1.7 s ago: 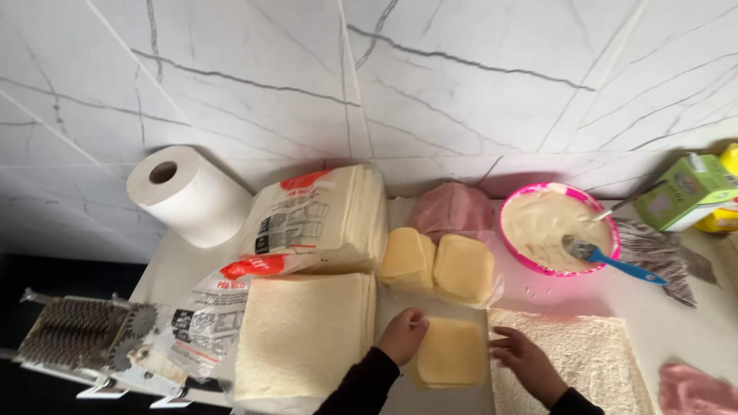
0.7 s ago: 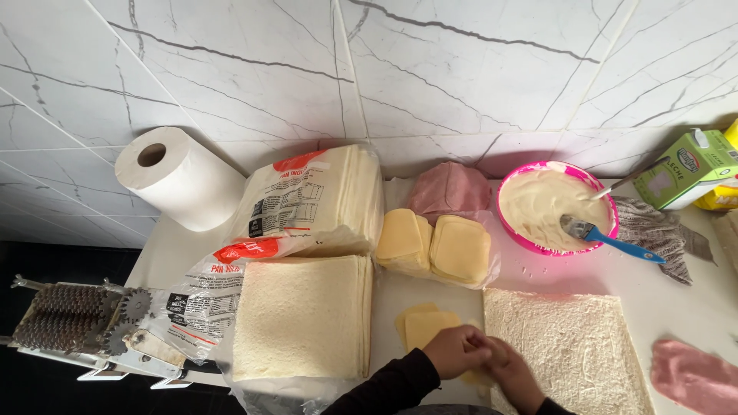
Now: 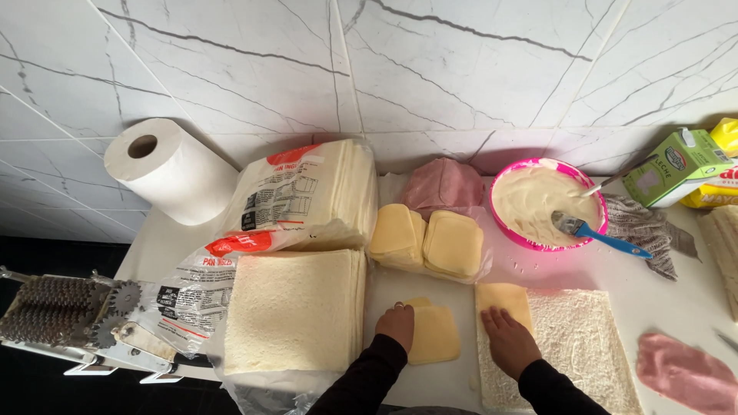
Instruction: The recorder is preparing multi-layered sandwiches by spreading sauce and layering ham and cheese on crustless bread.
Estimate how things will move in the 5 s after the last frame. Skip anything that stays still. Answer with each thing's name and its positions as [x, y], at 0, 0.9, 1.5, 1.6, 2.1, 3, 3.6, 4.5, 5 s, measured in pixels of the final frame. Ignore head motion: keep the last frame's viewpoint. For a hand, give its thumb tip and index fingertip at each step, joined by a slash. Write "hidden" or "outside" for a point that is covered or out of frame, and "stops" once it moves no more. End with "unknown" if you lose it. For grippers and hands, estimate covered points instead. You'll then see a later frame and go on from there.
yellow cheese slice: [434, 334] [501, 371] [505, 369] [506, 370] [513, 367] stops
yellow cheese slice: hidden [433, 334] [431, 335] [432, 335] [554, 382] [579, 306] [588, 308] stops
yellow cheese slice: hidden hidden hidden hidden [419, 329] [419, 329] [429, 330] [580, 381] [589, 379]
yellow cheese slice: hidden hidden hidden hidden hidden hidden hidden [424, 335] [441, 333]
left hand: [404, 320]/[404, 317] [423, 329]/[421, 312] [410, 320]/[409, 311] [414, 321]/[412, 318] [508, 349]/[511, 315] [415, 315]/[409, 298] [422, 328]/[421, 322] [413, 319]/[405, 307] [437, 330]/[437, 316]
right hand: [497, 336]/[486, 310] [518, 368]/[523, 349] [503, 400]/[501, 367] [503, 398]/[501, 365] [567, 373]/[560, 369] [555, 339]/[563, 301] [503, 362]/[506, 335] [607, 388]/[628, 373] [571, 390]/[591, 356]

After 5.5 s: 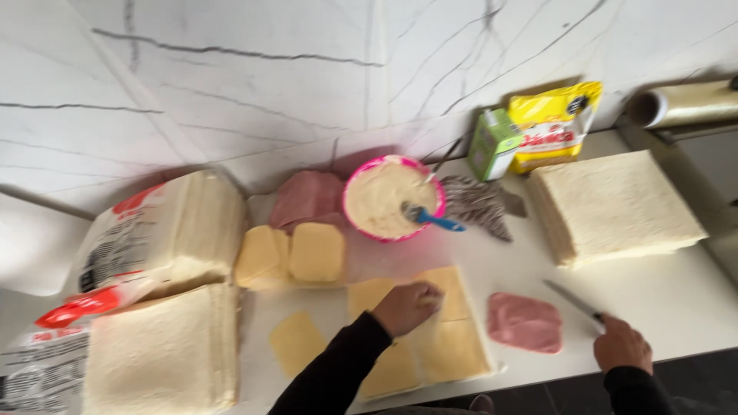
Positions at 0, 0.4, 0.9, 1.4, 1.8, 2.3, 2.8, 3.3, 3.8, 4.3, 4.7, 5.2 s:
yellow cheese slice: [429, 323] [492, 268] [494, 277] [482, 277] [405, 275] [409, 287] [404, 292] stops
half slice of yellow cheese: hidden hidden hidden [506, 259] [494, 261] [477, 263] [427, 333] [410, 345] stops
black-handled knife: [586, 309] [564, 284] [539, 272] [594, 271] [582, 273] [568, 276] [555, 279] stops
blue-handled pastry brush: [431, 219] [431, 219] [431, 219] [431, 219] [431, 219] [431, 219] [431, 219] [424, 198] [385, 330] [365, 341] [375, 302] [411, 208]
left hand: [435, 307]/[435, 296] [476, 261]/[473, 247] [486, 268]/[491, 252] [485, 275]/[479, 268] [409, 285]/[414, 277] [424, 322]/[423, 300] [431, 348]/[411, 343] [406, 365]/[391, 338] [295, 368]/[288, 358] [287, 371]/[284, 364] stops
right hand: [614, 335]/[614, 312] [572, 311]/[559, 292] [550, 308]/[529, 287] [593, 305]/[582, 280] [493, 259]/[492, 241] [480, 264]/[477, 254] [425, 318]/[418, 299] [432, 205]/[431, 195] [402, 341]/[394, 333] [371, 362]/[364, 353] [389, 300]/[387, 298] [425, 211]/[425, 215]

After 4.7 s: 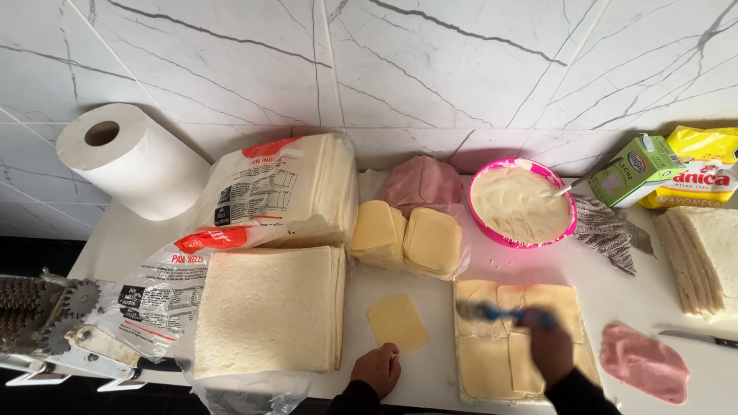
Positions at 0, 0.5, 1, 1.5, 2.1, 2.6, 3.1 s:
blue-handled pastry brush: [505, 314] [583, 229] [545, 334] [533, 401] [641, 382] [596, 239] [565, 330]
right hand: [528, 316]/[523, 313] [605, 237]/[599, 240] [576, 324]/[565, 319] outside/[537, 404] [684, 386]/[683, 387] [612, 239]/[609, 235] [584, 333]/[579, 330]

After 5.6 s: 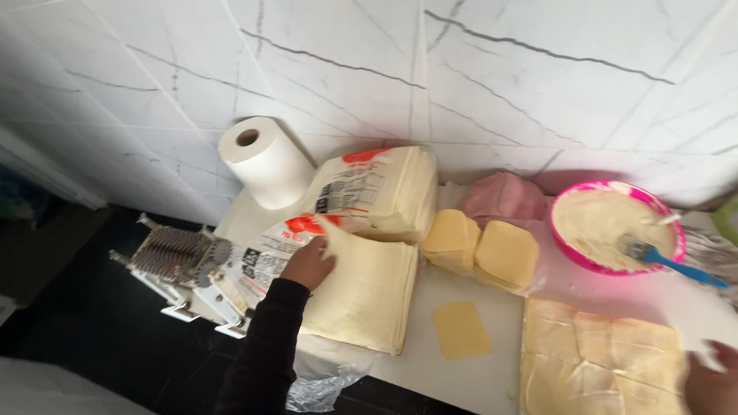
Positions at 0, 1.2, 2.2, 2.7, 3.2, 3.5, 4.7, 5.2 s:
square crustless bread slice: [352, 286] [616, 364] [622, 355] [576, 331] [576, 331] [576, 331] hidden hidden
square crustless bread slice: hidden [351, 284] [351, 284] [351, 284] [352, 285] [358, 269] [592, 367] [592, 357]
left hand: [336, 260]/[326, 245] [531, 336]/[518, 315] [527, 348]/[510, 318] [337, 281]/[317, 268] [311, 266]/[299, 261] [358, 249]/[350, 234] [530, 352]/[515, 336] [523, 377]/[507, 348]
right hand: [679, 350]/[699, 346] [665, 378]/[677, 368] [572, 371]/[585, 331] [554, 337]/[564, 301] unknown

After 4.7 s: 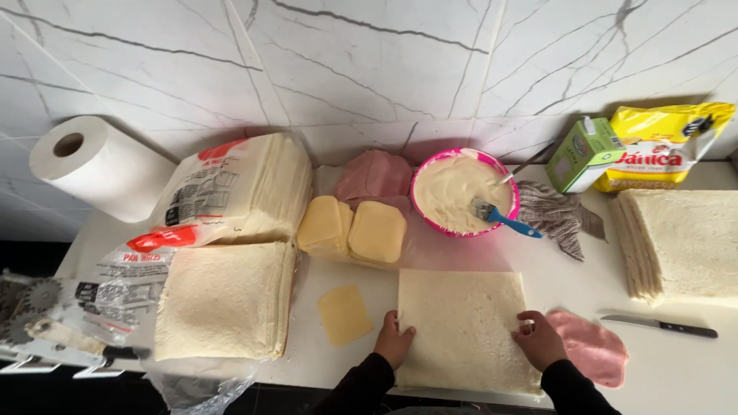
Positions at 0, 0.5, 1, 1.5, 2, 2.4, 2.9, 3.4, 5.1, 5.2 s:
blue-handled pastry brush: [505, 220] [505, 224] [527, 227] [461, 321] [461, 339] [423, 364] [466, 215] [425, 332] hidden [520, 208]
square crustless bread slice: [464, 329] [428, 326] stops
left hand: [414, 327]/[402, 314] [407, 352]/[393, 328] [405, 383]/[386, 364] [402, 390]/[379, 372] stops
right hand: [512, 333]/[521, 318] [510, 253]/[524, 238] [540, 235]/[539, 236] [469, 322]/[466, 322] [472, 331]/[470, 327] [440, 386]/[434, 381] [469, 217]/[469, 212] [436, 347]/[431, 340] unknown

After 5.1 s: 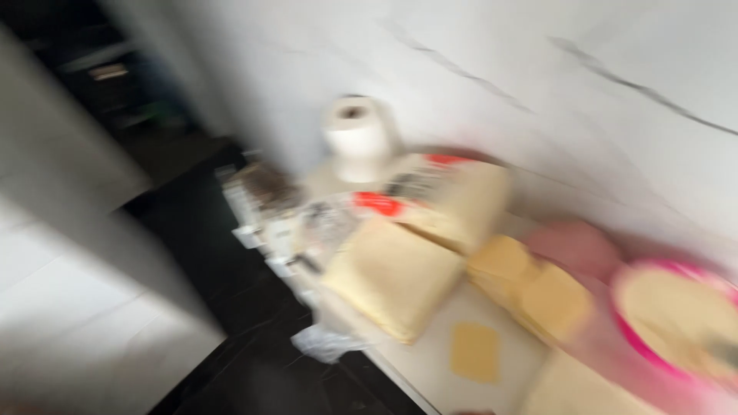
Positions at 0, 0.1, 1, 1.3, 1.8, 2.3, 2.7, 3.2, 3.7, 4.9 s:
blue-handled pastry brush: hidden outside outside outside [732, 378] outside outside outside [704, 358] outside

